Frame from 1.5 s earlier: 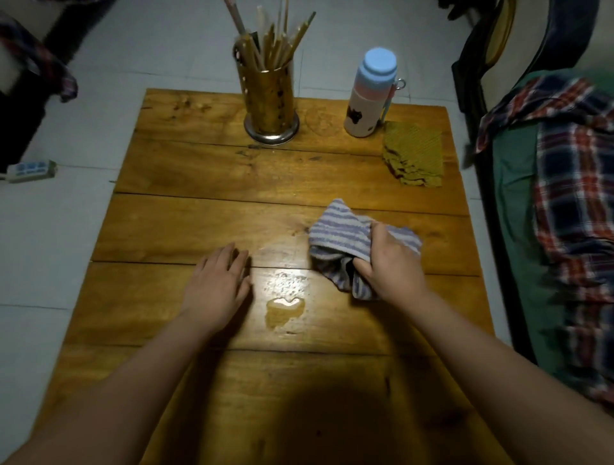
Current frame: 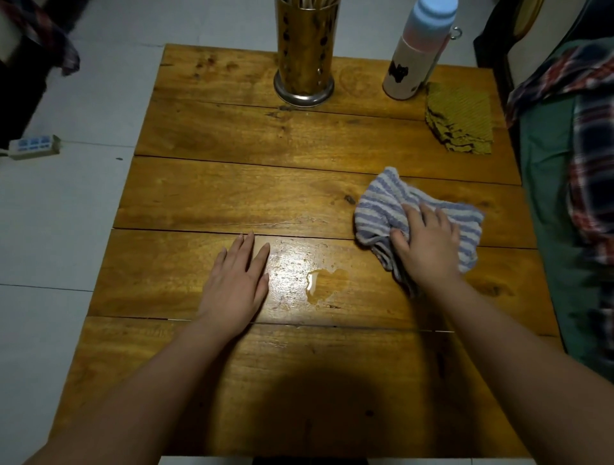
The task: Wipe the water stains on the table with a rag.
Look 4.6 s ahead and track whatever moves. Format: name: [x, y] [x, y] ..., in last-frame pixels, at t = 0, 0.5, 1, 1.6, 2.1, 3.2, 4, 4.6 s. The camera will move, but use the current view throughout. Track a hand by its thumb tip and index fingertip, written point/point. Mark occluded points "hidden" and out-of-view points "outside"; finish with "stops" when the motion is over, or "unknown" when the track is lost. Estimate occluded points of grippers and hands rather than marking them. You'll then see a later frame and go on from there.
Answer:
blue and white striped rag: [413, 228] [393, 259] [348, 278] [351, 288] [334, 293] [316, 316] [352, 270] [338, 295]
left hand: [266, 273]/[260, 249] [257, 291]/[257, 265] [248, 297]/[253, 267] [249, 303]/[248, 268] [240, 313]/[234, 281] [240, 319]/[228, 288] [253, 284]/[243, 257] [262, 280]/[258, 252]
right hand: [393, 227]/[407, 202] [377, 262]/[386, 233] [333, 291]/[334, 255] [338, 297]/[335, 262] [319, 313]/[312, 280] [300, 337]/[292, 305] [342, 277]/[342, 250] [320, 308]/[324, 279]

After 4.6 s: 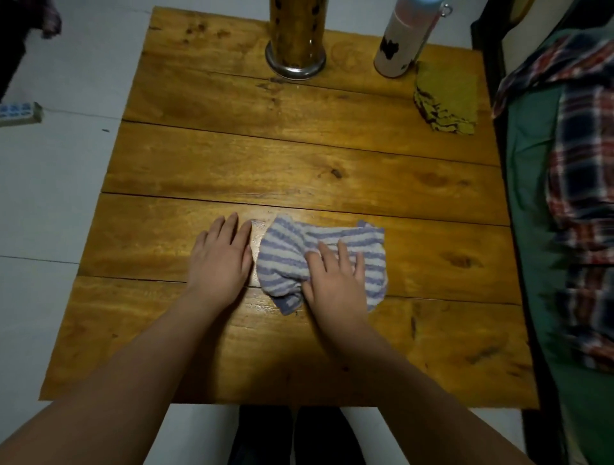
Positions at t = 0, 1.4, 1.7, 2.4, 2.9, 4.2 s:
blue and white striped rag: [320, 262] [380, 244] [315, 245] [359, 236] [365, 234] [449, 107]
left hand: [248, 247]/[245, 221] [240, 245]/[240, 217] [236, 244]/[235, 216] [269, 234]/[264, 207] [328, 209]/[316, 204] [423, 94]/[408, 69]
right hand: [303, 274]/[308, 247] [363, 236]/[377, 220] [295, 254]/[298, 226] [388, 224]/[398, 216] [401, 243]/[415, 263] [489, 109]/[495, 106]

